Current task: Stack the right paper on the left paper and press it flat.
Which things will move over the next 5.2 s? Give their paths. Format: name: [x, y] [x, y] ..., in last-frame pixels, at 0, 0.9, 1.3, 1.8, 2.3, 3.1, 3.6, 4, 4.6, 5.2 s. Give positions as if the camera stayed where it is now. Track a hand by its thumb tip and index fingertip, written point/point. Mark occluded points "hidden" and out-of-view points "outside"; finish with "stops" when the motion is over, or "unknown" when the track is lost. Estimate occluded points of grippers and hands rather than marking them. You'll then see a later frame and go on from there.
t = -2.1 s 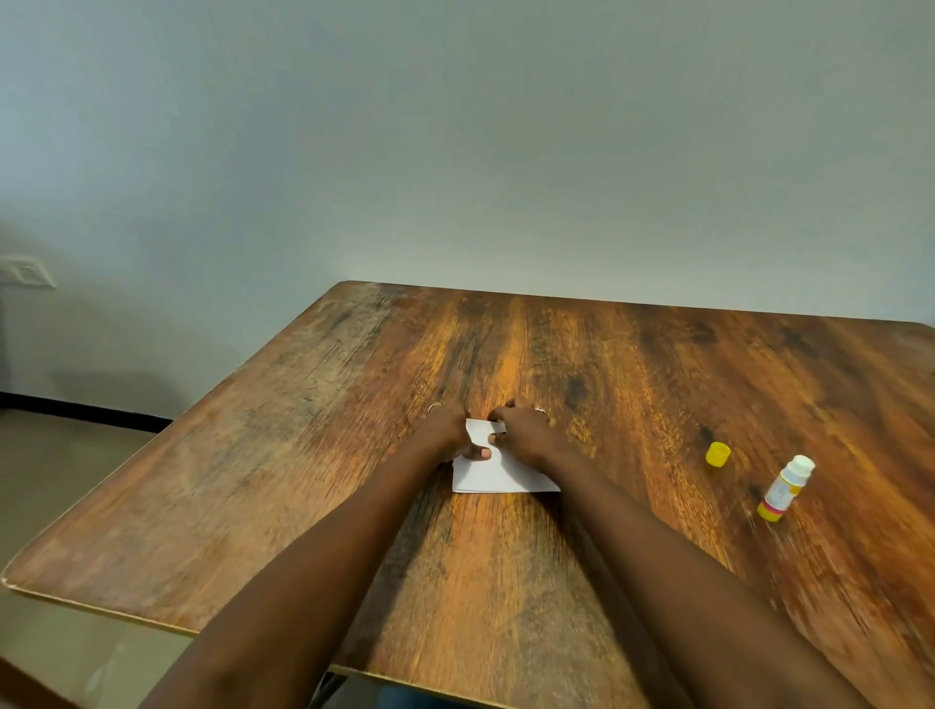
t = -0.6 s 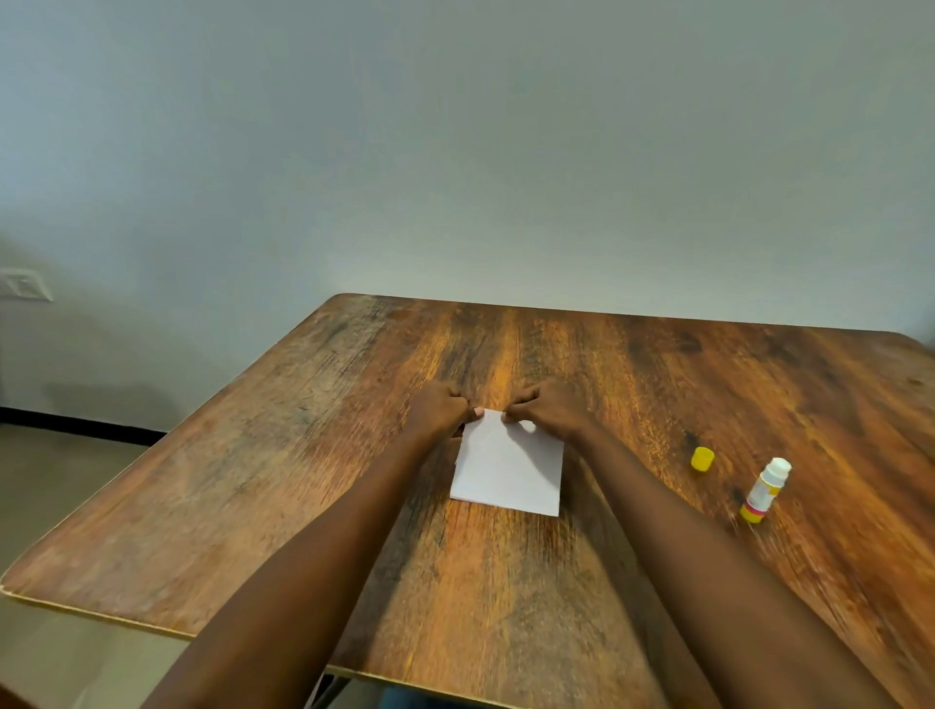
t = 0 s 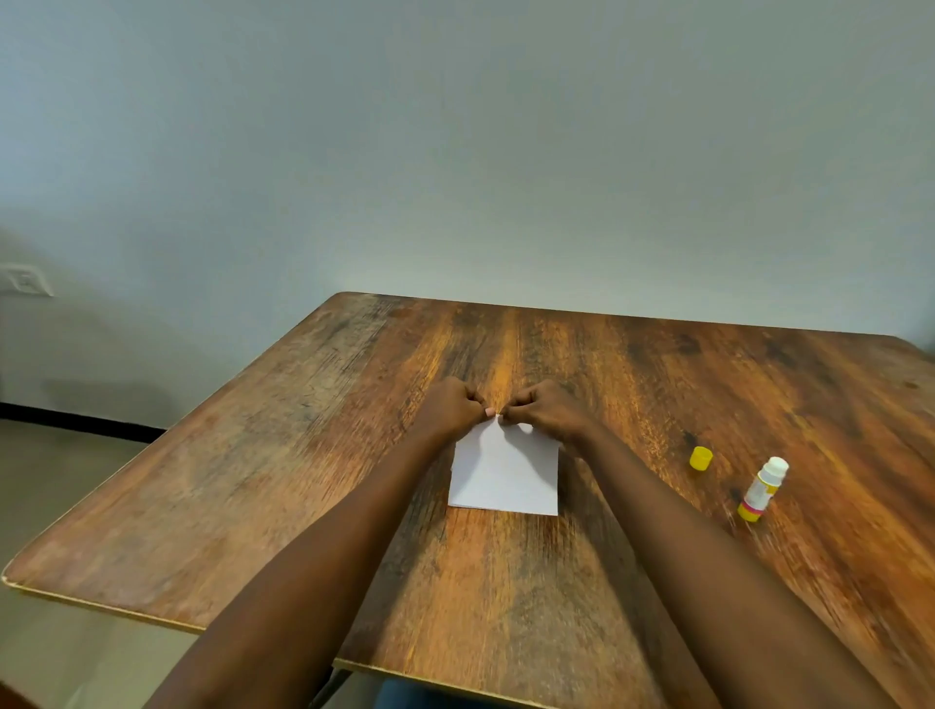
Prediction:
white paper stack: [505, 465] [490, 466] [486, 465] [480, 461] [479, 465] [468, 448] [472, 458] [471, 456] [464, 444] [457, 439]
left hand: [490, 408]/[482, 420] [496, 408]/[495, 410] [479, 418]/[475, 423] [493, 395]/[496, 400] [488, 398]/[486, 406] [449, 390]/[450, 393] [497, 396]/[496, 397] [485, 385]/[480, 394] [460, 375]/[458, 378] [473, 398]/[483, 402]
right hand: [502, 413]/[499, 417] [511, 419]/[511, 422] [516, 420]/[520, 429] [504, 414]/[505, 422] [510, 433]/[508, 437] [512, 414]/[510, 422] [505, 407]/[504, 413] [499, 402]/[496, 407] [498, 440]/[496, 449] [501, 429]/[496, 433]

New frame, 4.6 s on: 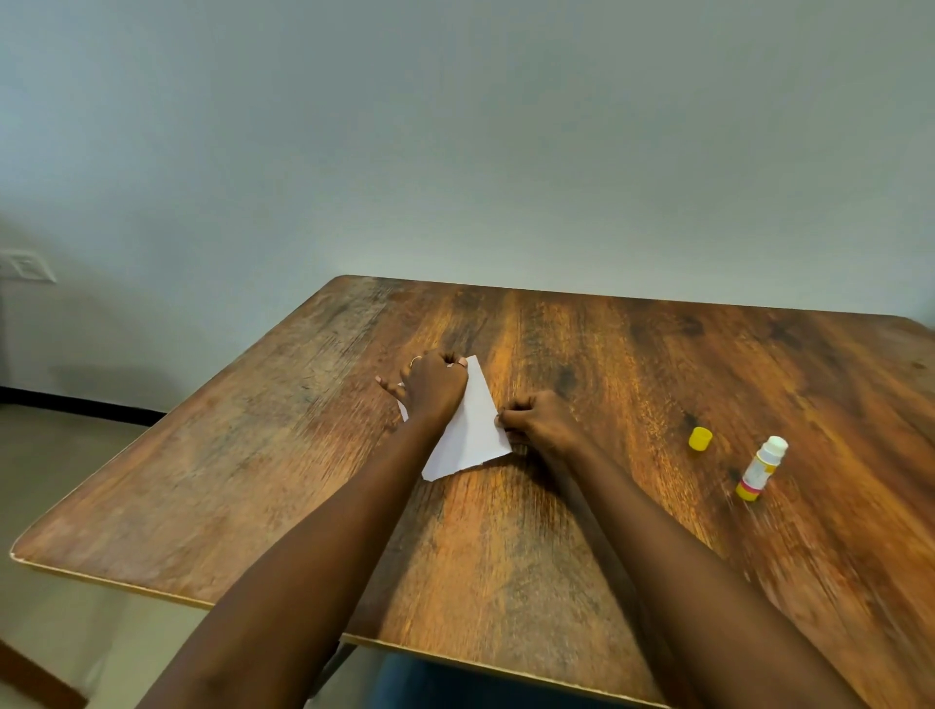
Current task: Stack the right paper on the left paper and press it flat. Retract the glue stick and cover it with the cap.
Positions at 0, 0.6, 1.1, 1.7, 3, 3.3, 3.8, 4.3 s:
white paper stack: [462, 424] [454, 420] [467, 422] [465, 430] [482, 411] [487, 425] [490, 434] [494, 430]
left hand: [458, 356]/[457, 359] [471, 378]/[481, 382] [457, 368]/[458, 364] [483, 364]/[484, 374] [451, 366]/[442, 371] [451, 415]/[440, 400] [495, 409]/[483, 397] [742, 465]/[720, 438]
right hand: [496, 421]/[494, 429] [500, 410]/[494, 414] [507, 383]/[504, 389] [501, 388]/[497, 400] [516, 415]/[513, 418] [525, 419]/[525, 423] [583, 433]/[570, 435] [848, 480]/[833, 474]

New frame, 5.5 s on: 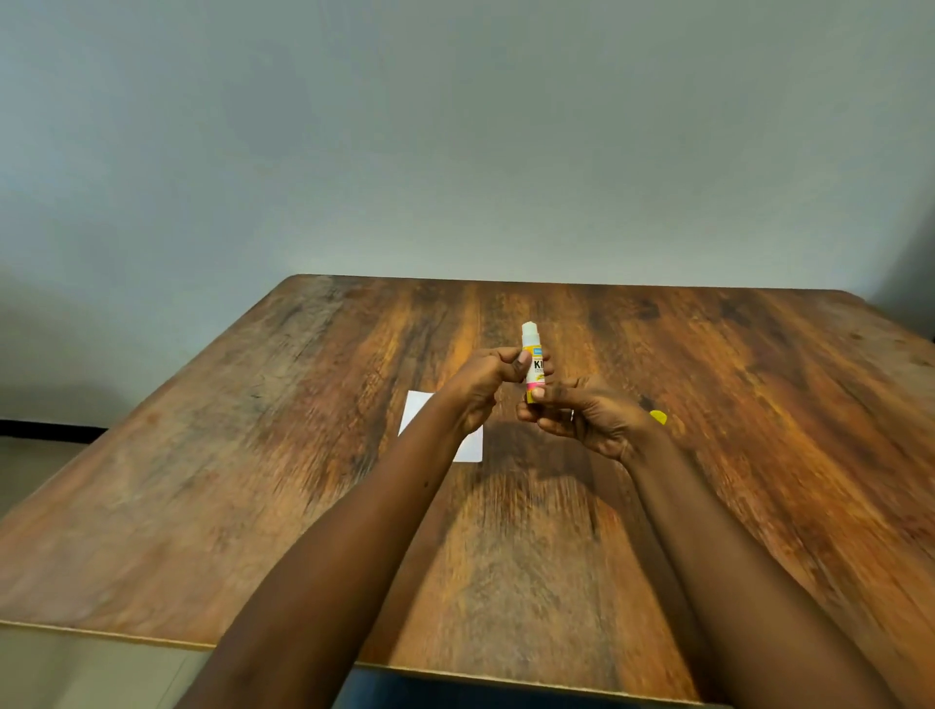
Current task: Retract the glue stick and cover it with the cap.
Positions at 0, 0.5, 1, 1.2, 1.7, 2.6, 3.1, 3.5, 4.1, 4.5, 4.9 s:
glue stick: [533, 363] [508, 332] [511, 325] [500, 322] [498, 321] [502, 328] [499, 327] [492, 327] [492, 333] [495, 330] [501, 334]
left hand: [530, 360]/[549, 369] [504, 326]/[513, 330] [507, 319]/[511, 323] [494, 317]/[501, 321] [495, 315]/[499, 318] [502, 323]/[499, 318] [498, 319]/[491, 316] [493, 318]/[486, 315] [493, 323]/[486, 321] [495, 319]/[488, 321] [501, 325]/[496, 325]
right hand: [531, 395]/[526, 396] [495, 362]/[486, 358] [484, 353]/[497, 353] [496, 350]/[487, 354] [488, 349]/[482, 351] [488, 358]/[500, 356] [488, 357]/[496, 355] [489, 356]/[484, 359] [491, 361]/[487, 360] [492, 363]/[483, 367] [484, 361]/[500, 356]

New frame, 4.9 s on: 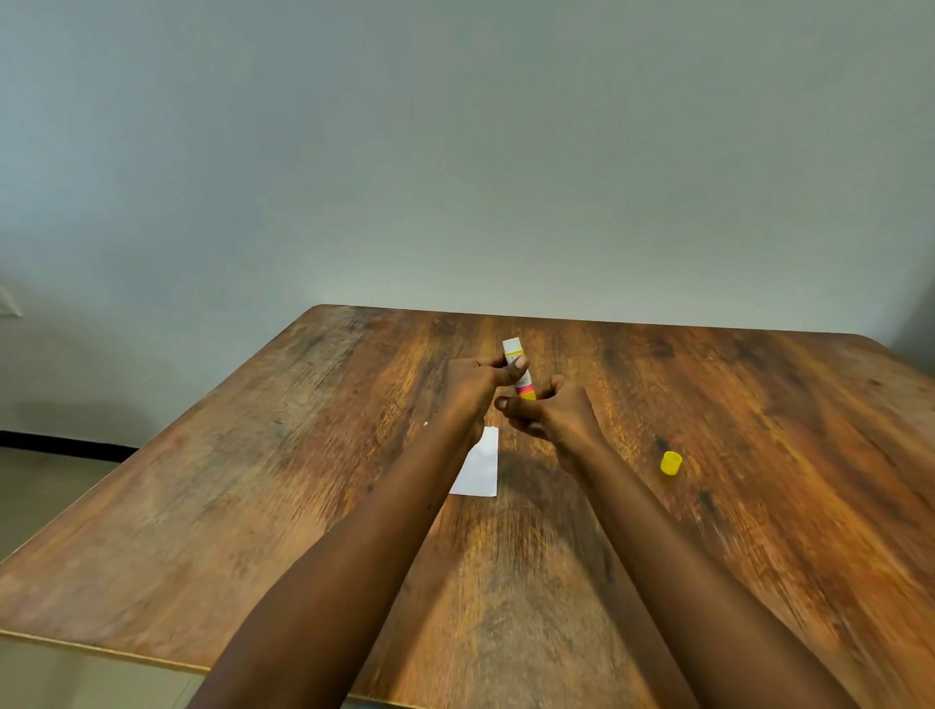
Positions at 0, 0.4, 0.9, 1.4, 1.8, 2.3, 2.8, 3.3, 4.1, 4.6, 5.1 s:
glue stick: [519, 371] [514, 375] [513, 373] [518, 395] [525, 411] [528, 414] [528, 413] [530, 409] [543, 404] [598, 441] [593, 439]
yellow glue cap: [671, 462] [671, 462] [671, 462] [671, 462] [638, 432] [595, 392] [550, 381] [550, 382] [560, 384] [606, 420] [599, 419]
left hand: [519, 363]/[514, 362] [516, 367]/[509, 364] [514, 366]/[507, 364] [525, 387]/[512, 383] [528, 401]/[524, 400] [532, 401]/[535, 396] [534, 410]/[544, 422] [536, 401]/[542, 422] [551, 399]/[558, 421] [506, 472]/[459, 431] [519, 462]/[477, 426]
right hand: [501, 398]/[517, 393] [508, 403]/[512, 403] [510, 404]/[514, 406] [596, 427]/[593, 409] [650, 441]/[645, 449] [594, 382]/[594, 379] [553, 383]/[545, 370] [556, 384]/[546, 370] [552, 396]/[552, 374] [598, 432]/[598, 407] [588, 434]/[591, 402]

